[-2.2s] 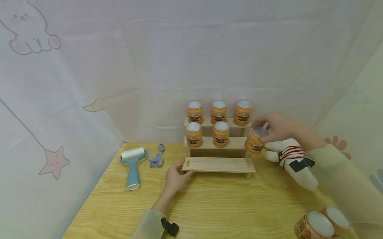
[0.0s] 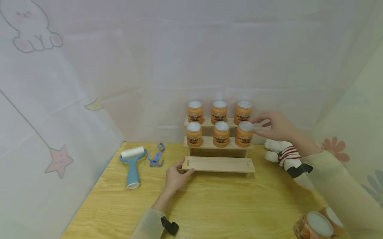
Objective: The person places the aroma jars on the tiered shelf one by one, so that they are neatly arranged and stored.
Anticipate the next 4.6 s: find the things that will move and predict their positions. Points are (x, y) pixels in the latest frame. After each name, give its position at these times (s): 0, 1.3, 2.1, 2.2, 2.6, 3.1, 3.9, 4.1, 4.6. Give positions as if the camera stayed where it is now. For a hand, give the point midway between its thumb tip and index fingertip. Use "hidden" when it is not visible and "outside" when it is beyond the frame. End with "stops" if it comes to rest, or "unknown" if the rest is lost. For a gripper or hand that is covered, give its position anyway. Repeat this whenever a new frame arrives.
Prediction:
orange aroma jar: (312, 227) (312, 227) (312, 227) (312, 227) (312, 227) (311, 226) (293, 204) (286, 198) (268, 180)
right hand: (247, 128) (286, 172) (295, 202) (296, 205) (298, 212) (299, 222) (284, 201) (277, 195) (260, 179)

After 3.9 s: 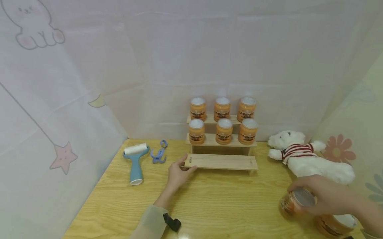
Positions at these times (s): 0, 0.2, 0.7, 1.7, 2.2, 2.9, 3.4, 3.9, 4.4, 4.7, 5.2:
orange aroma jar: (296, 203) (290, 197) (272, 179) (236, 160) (227, 157) (213, 154) (203, 151) (196, 152) stops
right hand: (288, 200) (280, 194) (263, 177) (229, 153) (219, 150) (205, 146) (196, 141) (190, 141) (187, 146) (193, 142) (218, 125)

